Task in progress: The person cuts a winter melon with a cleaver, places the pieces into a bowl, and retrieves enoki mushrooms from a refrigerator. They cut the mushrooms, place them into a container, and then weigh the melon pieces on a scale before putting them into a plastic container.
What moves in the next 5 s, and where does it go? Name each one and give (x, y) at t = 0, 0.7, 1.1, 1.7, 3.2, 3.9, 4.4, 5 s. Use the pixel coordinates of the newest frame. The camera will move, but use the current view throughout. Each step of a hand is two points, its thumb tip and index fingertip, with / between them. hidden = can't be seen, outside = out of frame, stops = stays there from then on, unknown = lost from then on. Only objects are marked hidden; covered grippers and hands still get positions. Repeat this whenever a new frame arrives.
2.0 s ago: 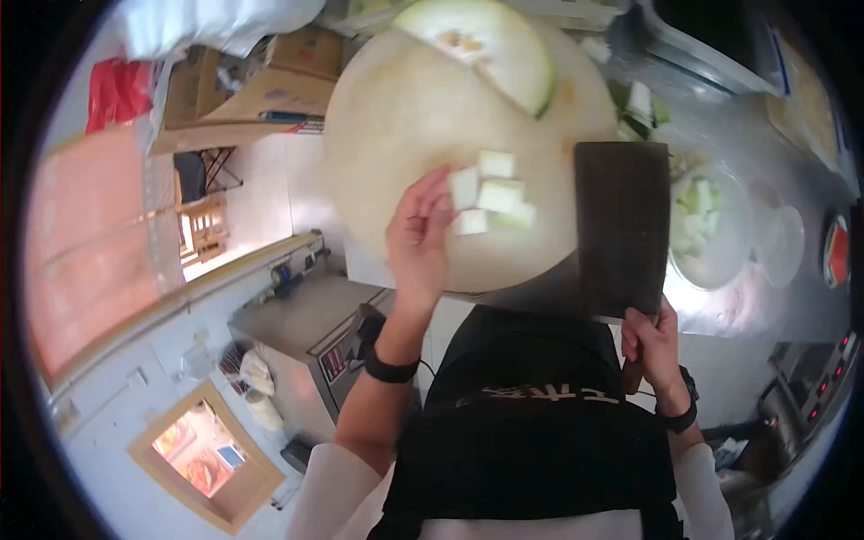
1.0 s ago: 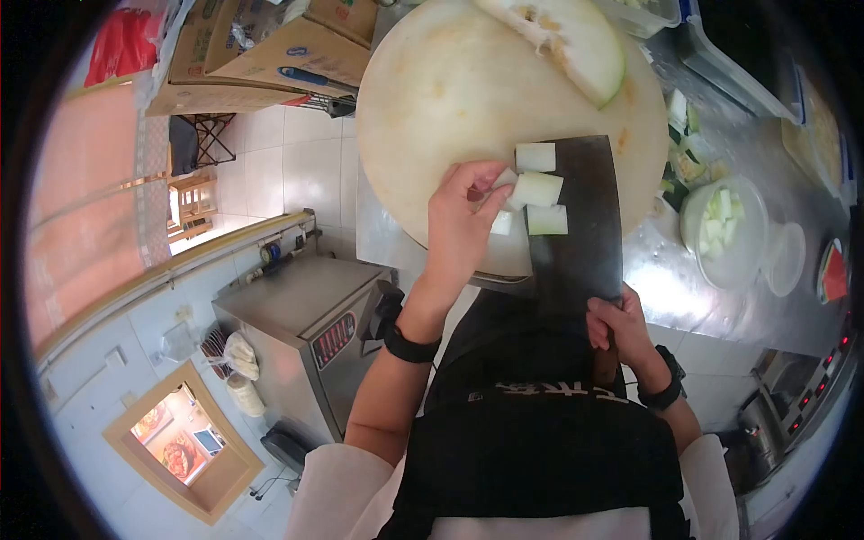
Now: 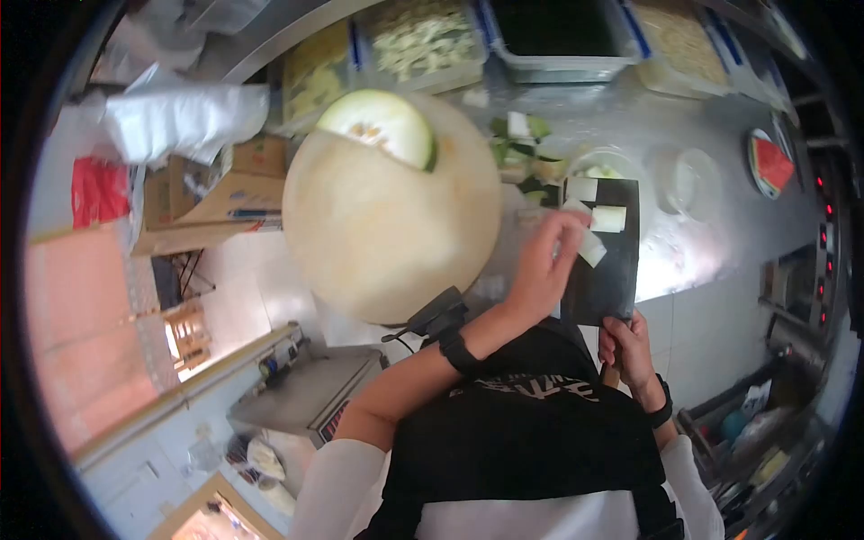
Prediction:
steel cleaver: (603, 256) (643, 266) (658, 288) (599, 253) (609, 244) (597, 245) (594, 251) (588, 253)
bunch of winter melon cubes: (594, 219) (600, 192) stops
single winter melon cube: (576, 212) (658, 285) (557, 268) (369, 243) (338, 236) stops
large half-moon winter melon slice: (382, 126) (382, 126) (382, 126) (382, 126) (393, 137) (387, 196) (411, 203) (412, 203)
left hand: (579, 236)/(581, 232) (657, 269)/(662, 281) (583, 219)/(586, 217) (354, 254)/(353, 233) (351, 157)/(370, 100) (349, 220)/(377, 222) (382, 246)/(376, 197) (385, 249)/(379, 208)
right hand: (606, 320)/(607, 321) (645, 321)/(646, 325) (657, 343)/(656, 348) (614, 319)/(616, 319) (618, 310)/(617, 307) (611, 310)/(609, 309) (608, 315)/(608, 311) (604, 317)/(603, 314)

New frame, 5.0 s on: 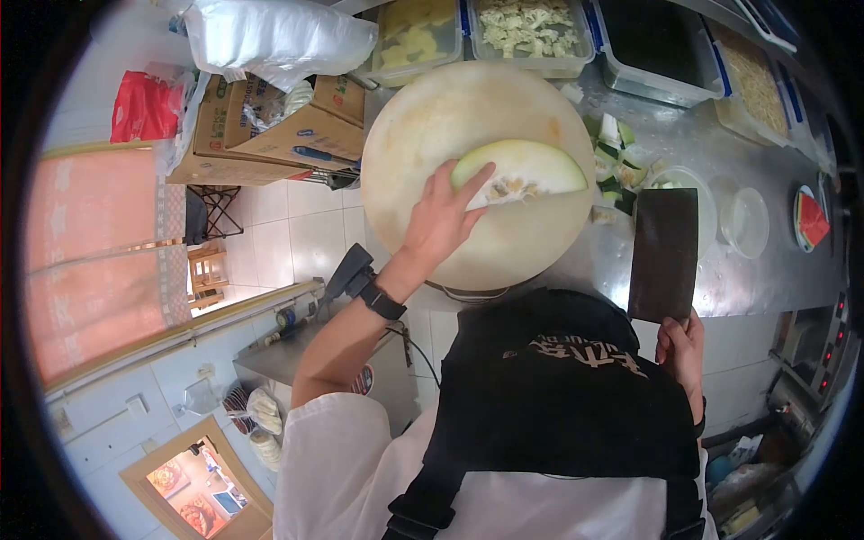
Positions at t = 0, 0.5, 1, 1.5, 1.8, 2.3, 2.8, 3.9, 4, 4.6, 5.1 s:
steel cleaver: (664, 256) (665, 258) (664, 258) (665, 258) (670, 259) (668, 263) (657, 244) (584, 245) (583, 245) (585, 236) (578, 241)
large half-moon winter melon slice: (521, 171) (522, 167) (525, 173) (550, 173) (550, 182) (535, 158) (529, 158) (503, 226) stops
left hand: (481, 211)/(489, 168) (481, 199)/(458, 137) (493, 214)/(464, 154) (540, 258)/(501, 199) (523, 146)/(579, 127) (491, 185)/(492, 127) (433, 181)/(422, 150) (486, 260)/(439, 205) stops
right hand: (669, 318)/(667, 315) (668, 319)/(668, 316) (666, 318)/(666, 314) (664, 320)/(665, 313) (668, 322)/(668, 314) (666, 325)/(665, 316) (658, 315)/(658, 301) (654, 298)/(645, 262) (654, 297)/(643, 262) (654, 281)/(644, 255) (661, 283)/(642, 243)

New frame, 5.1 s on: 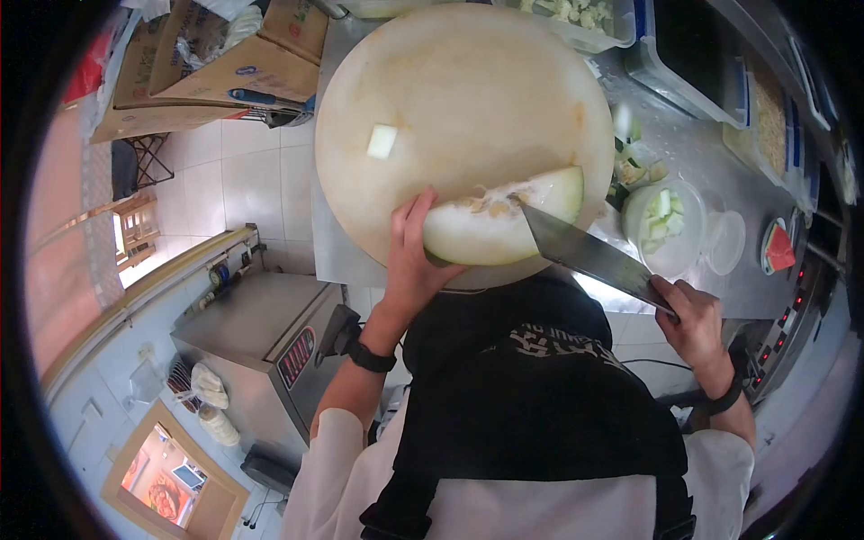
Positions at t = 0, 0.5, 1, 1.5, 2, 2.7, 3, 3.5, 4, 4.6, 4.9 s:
steel cleaver: (583, 252) (590, 242) (558, 202) (548, 246) (530, 200) (528, 238) (525, 238) (504, 205) (506, 264) (516, 282) (519, 278)
large half-moon winter melon slice: (501, 223) (503, 224) (502, 220) (498, 218) (498, 221) (501, 232) (503, 232) (494, 233) (492, 247) stops
left hand: (471, 260)/(429, 190) (470, 260)/(430, 189) (470, 258)/(431, 193) (479, 258)/(434, 198) (479, 255)/(437, 201) (482, 267)/(452, 233) (478, 271)/(451, 230) (481, 268)/(452, 228) (484, 289)/(454, 259) stops
right hand: (660, 316)/(656, 278) (661, 308)/(658, 275) (623, 262)/(621, 244) (600, 329)/(604, 303) (572, 283)/(578, 270) (566, 339)/(570, 320) (569, 339)/(571, 320) (555, 289)/(559, 274) (557, 353)/(562, 340) (559, 365)/(560, 348) (566, 364)/(567, 346)

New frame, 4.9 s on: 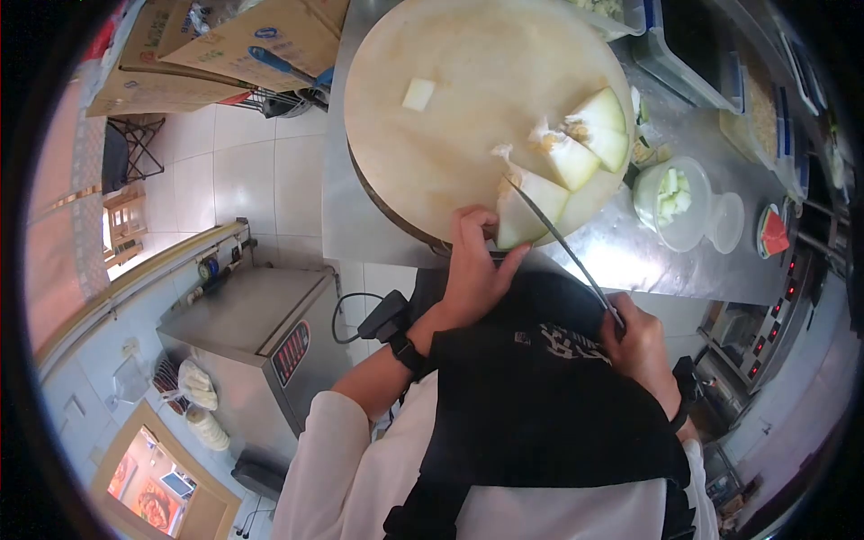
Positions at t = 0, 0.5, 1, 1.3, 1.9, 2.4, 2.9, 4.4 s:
steel cleaver: (556, 236) (549, 199) (590, 158) (635, 202) (630, 211) (598, 211) (610, 247) (558, 205)
winter melon wedge: hidden (548, 179) (531, 77) stops
winter melon wedge: hidden (526, 232) (543, 216) (642, 220) (649, 208) (613, 151) (556, 154) (559, 151)
left hand: (520, 247)/(495, 217) (518, 245)/(492, 217) (523, 227)/(481, 183) (571, 225)/(549, 173) (578, 197)/(566, 173) (551, 197)/(548, 167) (549, 218)/(563, 197) (553, 218)/(567, 196)
right hand: (607, 324)/(608, 303) (621, 251)/(618, 236) (653, 229)/(654, 218) (660, 279)/(663, 274) (657, 285)/(660, 276) (655, 281)/(652, 247) (683, 278)/(671, 234) (648, 243)/(625, 210)

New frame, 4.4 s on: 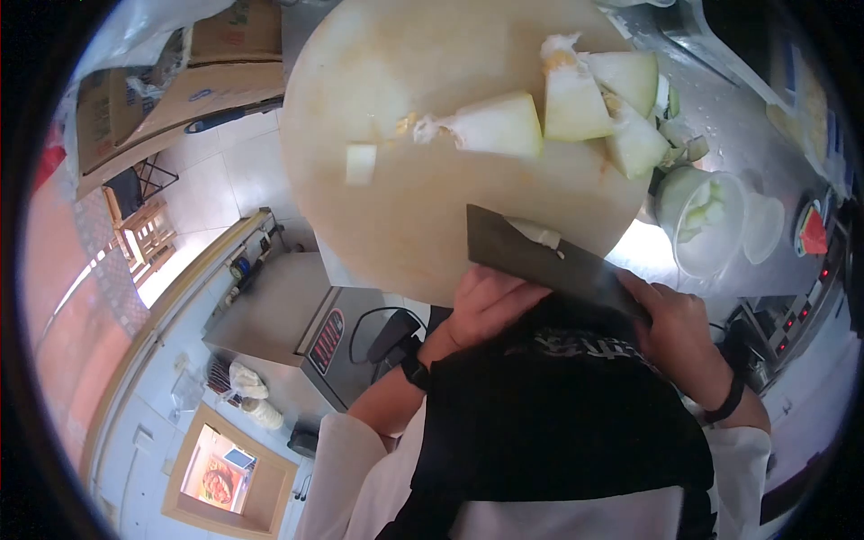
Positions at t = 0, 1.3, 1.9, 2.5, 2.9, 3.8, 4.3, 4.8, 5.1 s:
steel cleaver: (547, 263) (585, 287) (628, 276) (642, 273) (650, 275) (649, 273) (646, 266) (641, 254) (627, 251)
winter melon wedge: (497, 127) (497, 127) (497, 127) (518, 158) (591, 297) (615, 301) (591, 309) (566, 261) (550, 236)
winter melon wedge: (535, 234) (522, 241) (419, 217) (402, 223) stops
left hand: (532, 294)/(545, 283) (522, 279)/(487, 235) (454, 249)/(401, 210) (522, 203)/(524, 138) (541, 361)/(596, 281) (587, 346)/(611, 345) (577, 335)/(596, 278) (573, 281)/(569, 218) (553, 254)/(534, 204)
right hand: (647, 314)/(625, 276) (642, 358)/(639, 336) (652, 350)/(655, 329) (658, 349)/(663, 330) (661, 348)/(665, 329) (658, 343)/(663, 324) (659, 343)/(665, 323) (664, 336)/(668, 315) (668, 332)/(669, 307)

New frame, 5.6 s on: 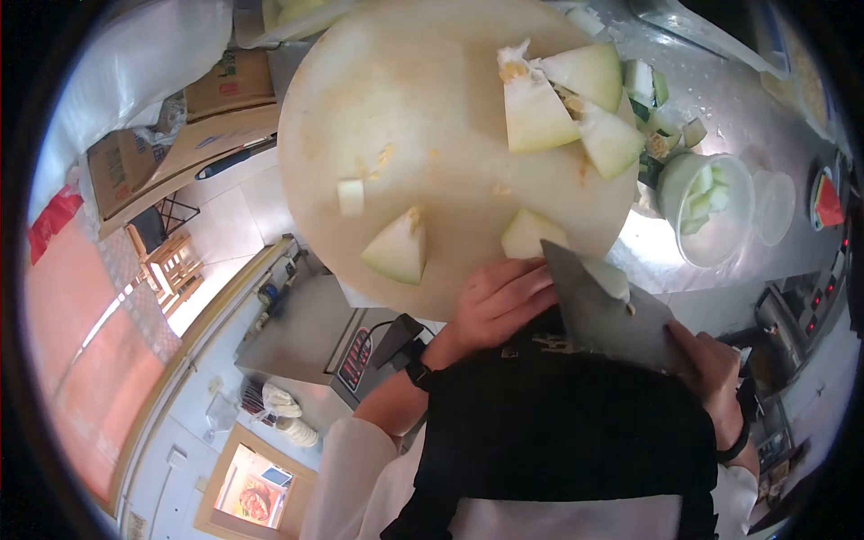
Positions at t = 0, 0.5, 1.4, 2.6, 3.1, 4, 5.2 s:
steel cleaver: (605, 313) (616, 339) (599, 319) (629, 243) (641, 267) (602, 261) (594, 285)
winter melon wedge: (535, 238) (535, 238) (532, 234) (525, 248) (551, 300) (544, 244) (535, 243)
left hand: (541, 300)/(551, 284) (536, 295)/(552, 283) (530, 300)/(543, 290) (533, 283)/(557, 261) (545, 313)/(527, 253) (547, 267)/(521, 243) (552, 266)/(526, 250)
right hand: (681, 368)/(677, 321) (681, 383)/(677, 331) (668, 357)/(653, 312) (662, 332)/(657, 303) (662, 352)/(663, 330) (665, 345)/(660, 310) (667, 350)/(652, 304)

